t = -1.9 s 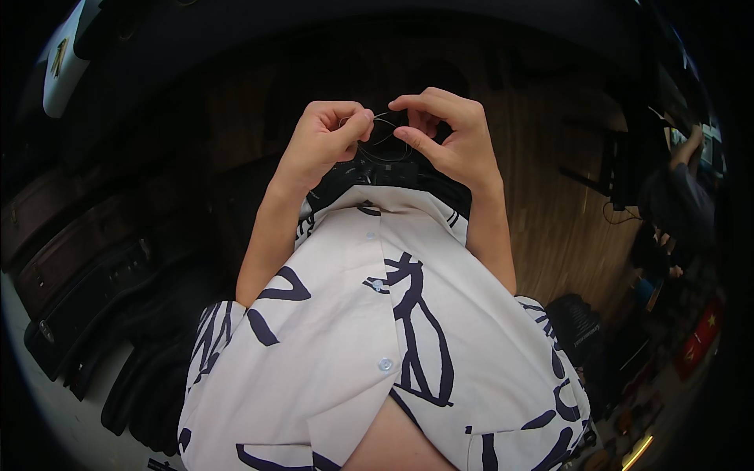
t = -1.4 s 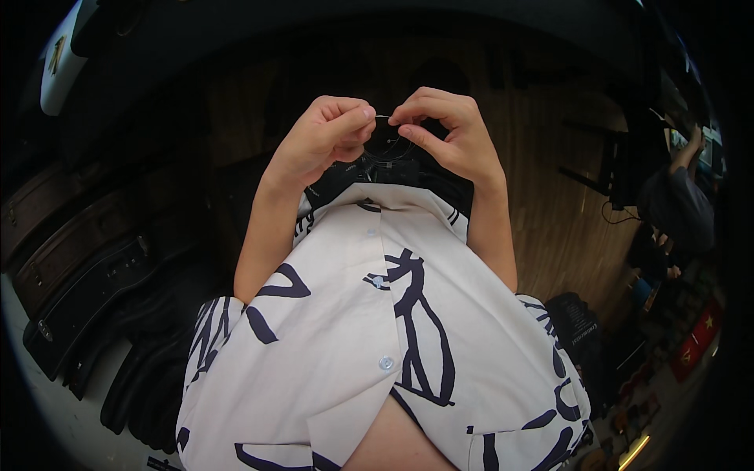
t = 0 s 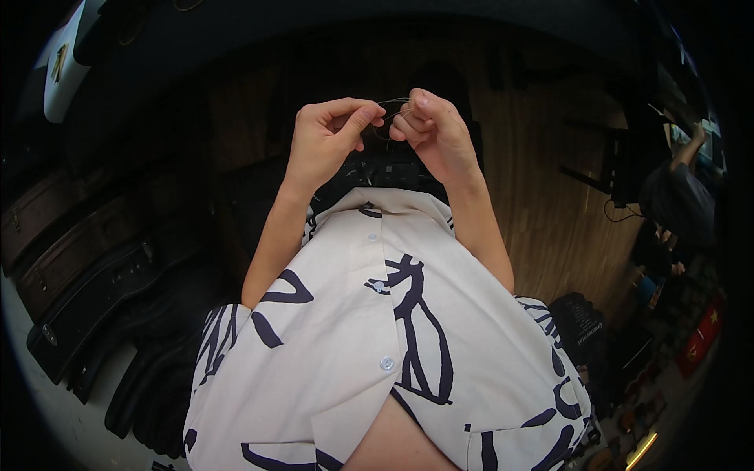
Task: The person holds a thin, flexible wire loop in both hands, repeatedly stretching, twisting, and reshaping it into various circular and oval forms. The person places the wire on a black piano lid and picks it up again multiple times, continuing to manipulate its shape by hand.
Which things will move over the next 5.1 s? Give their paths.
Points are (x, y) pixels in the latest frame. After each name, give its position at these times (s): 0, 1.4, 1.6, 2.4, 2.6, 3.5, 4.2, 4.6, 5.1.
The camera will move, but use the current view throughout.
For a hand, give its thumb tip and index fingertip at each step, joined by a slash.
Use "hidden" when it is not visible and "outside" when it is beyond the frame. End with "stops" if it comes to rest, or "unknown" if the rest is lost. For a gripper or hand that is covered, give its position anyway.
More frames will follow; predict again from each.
thin coiled metal guitar string: (395, 121) (410, 111) (406, 104) (384, 122) (383, 121) (381, 114) (382, 152) (385, 146) (379, 129)
left hand: (374, 108)/(381, 109) (368, 118)/(371, 146) (358, 103)/(354, 133) (359, 106)/(356, 132) (360, 105)/(358, 132) (363, 112)/(368, 125) (377, 126)/(372, 151) (374, 118)/(373, 142) (362, 104)/(366, 123)
right hand: (418, 97)/(431, 119) (445, 82)/(442, 112) (442, 89)/(423, 97) (407, 137)/(398, 136) (405, 133)/(393, 130) (406, 105)/(384, 114) (407, 147)/(393, 152) (398, 142)/(388, 146) (406, 135)/(389, 144)

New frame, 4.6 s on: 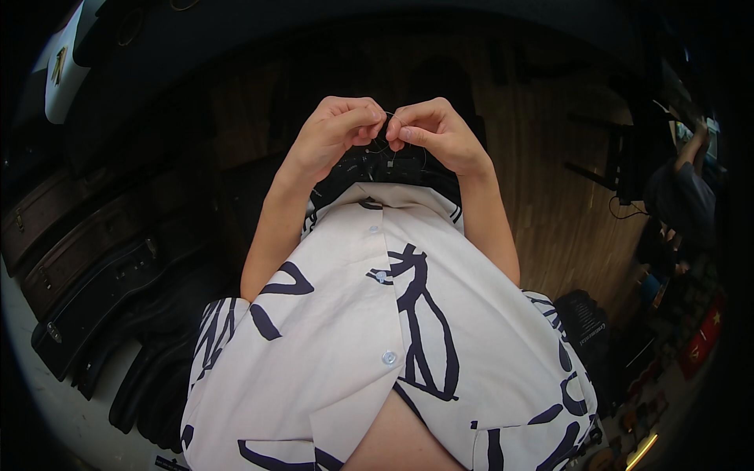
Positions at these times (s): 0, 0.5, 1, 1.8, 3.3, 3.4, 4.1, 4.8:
thin coiled metal guitar string: (386, 139) (380, 122) (388, 112) (405, 102) (415, 112) (417, 110) (412, 113) (411, 134)
left hand: (376, 111)/(375, 135) (363, 98)/(367, 117) (361, 95)/(366, 116) (372, 93)/(374, 116) (403, 113)/(405, 104) (407, 122)/(411, 115) (360, 82)/(375, 85) (382, 117)/(382, 114)
right hand: (400, 135)/(389, 139) (407, 128)/(391, 137) (417, 89)/(419, 114) (436, 84)/(449, 110) (436, 81)/(451, 112) (437, 81)/(450, 112) (432, 85)/(448, 114) (419, 102)/(444, 126)

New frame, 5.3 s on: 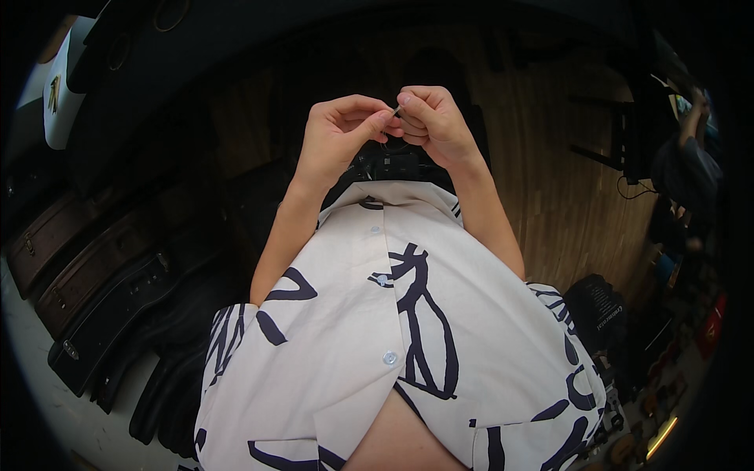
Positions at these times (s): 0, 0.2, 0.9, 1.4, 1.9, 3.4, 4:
thin coiled metal guitar string: (398, 125) (398, 115) (403, 112) (402, 116) (399, 129) (397, 106) (397, 104)
left hand: (389, 114)/(394, 111) (388, 114)/(397, 109) (390, 118)/(401, 123) (377, 124)/(385, 125) (377, 123)/(378, 116) (385, 109)/(393, 124) (379, 109)/(371, 92)
right hand: (401, 93)/(421, 118) (399, 90)/(412, 117) (417, 81)/(435, 109) (415, 85)/(436, 110) (411, 91)/(439, 116) (412, 82)/(428, 113) (416, 81)/(427, 111)

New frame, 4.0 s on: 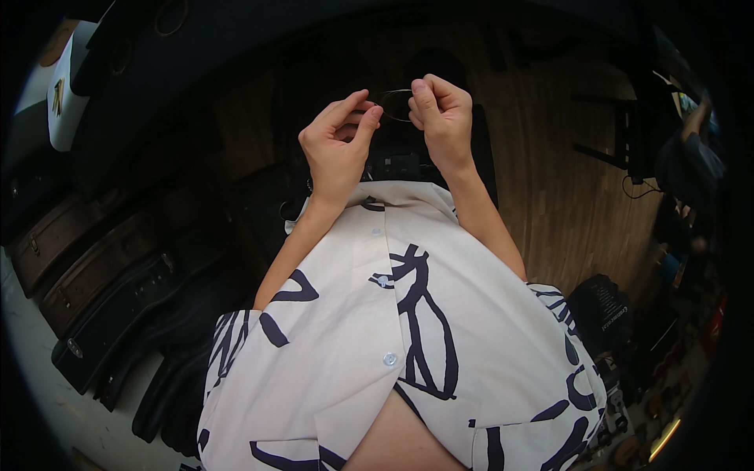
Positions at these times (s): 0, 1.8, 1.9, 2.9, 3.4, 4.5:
thin coiled metal guitar string: (396, 105) (406, 97) (405, 98) (408, 95) (400, 94) (384, 93)
left hand: (378, 110)/(370, 93) (394, 123)/(396, 106) (394, 122)/(395, 106) (391, 117)/(396, 104) (387, 117)/(390, 106) (361, 106)/(363, 91)
right hand: (414, 81)/(426, 112) (423, 73)/(435, 103) (421, 73)/(434, 104) (435, 66)/(448, 100) (425, 68)/(438, 101) (419, 89)/(409, 99)

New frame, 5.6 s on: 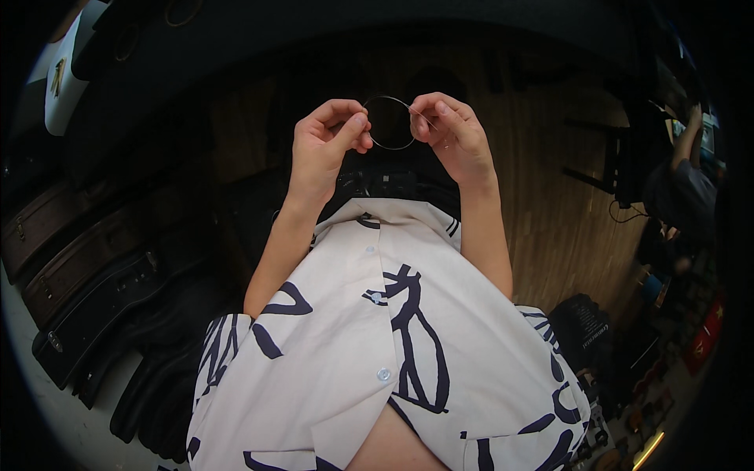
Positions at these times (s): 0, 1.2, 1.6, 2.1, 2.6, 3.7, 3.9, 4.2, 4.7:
thin coiled metal guitar string: (389, 122) (384, 157) (404, 97) (403, 100) (388, 109) (389, 104) (386, 104) (384, 106) (380, 111)
left hand: (364, 118)/(367, 111) (374, 139)/(380, 125) (357, 123)/(362, 122) (359, 112)/(367, 103) (363, 117)/(373, 104) (348, 109)/(353, 102) (345, 108)/(350, 101) (356, 113)/(358, 103) (361, 113)/(358, 102)
right hand: (433, 109)/(411, 111) (393, 141)/(391, 145) (432, 97)/(423, 110) (432, 101)/(419, 110) (416, 110)/(406, 124) (413, 114)/(400, 124) (411, 114)/(399, 124) (405, 117)/(394, 126) (402, 122)/(392, 129)

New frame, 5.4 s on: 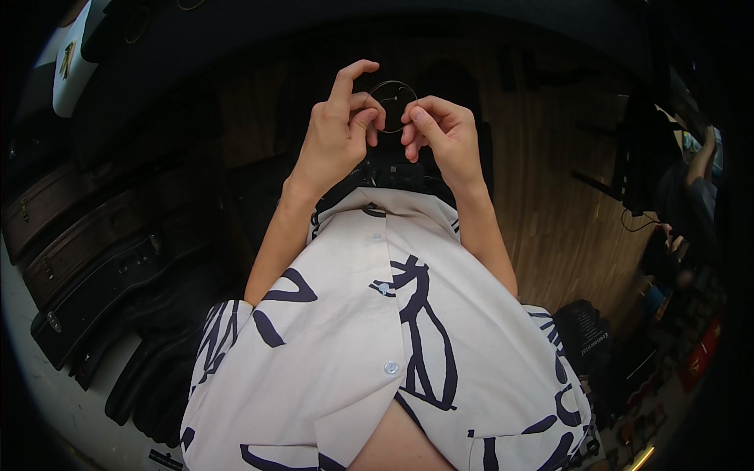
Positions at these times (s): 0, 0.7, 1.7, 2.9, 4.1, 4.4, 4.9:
thin coiled metal guitar string: (392, 106) (399, 104) (399, 125) (390, 119) (390, 137) (390, 138) (386, 131)
left hand: (369, 110)/(376, 72) (380, 104)/(384, 69) (378, 114)/(388, 108) (371, 100)/(375, 92) (384, 109)/(386, 106) (384, 110)/(385, 107) (381, 105)/(378, 101)

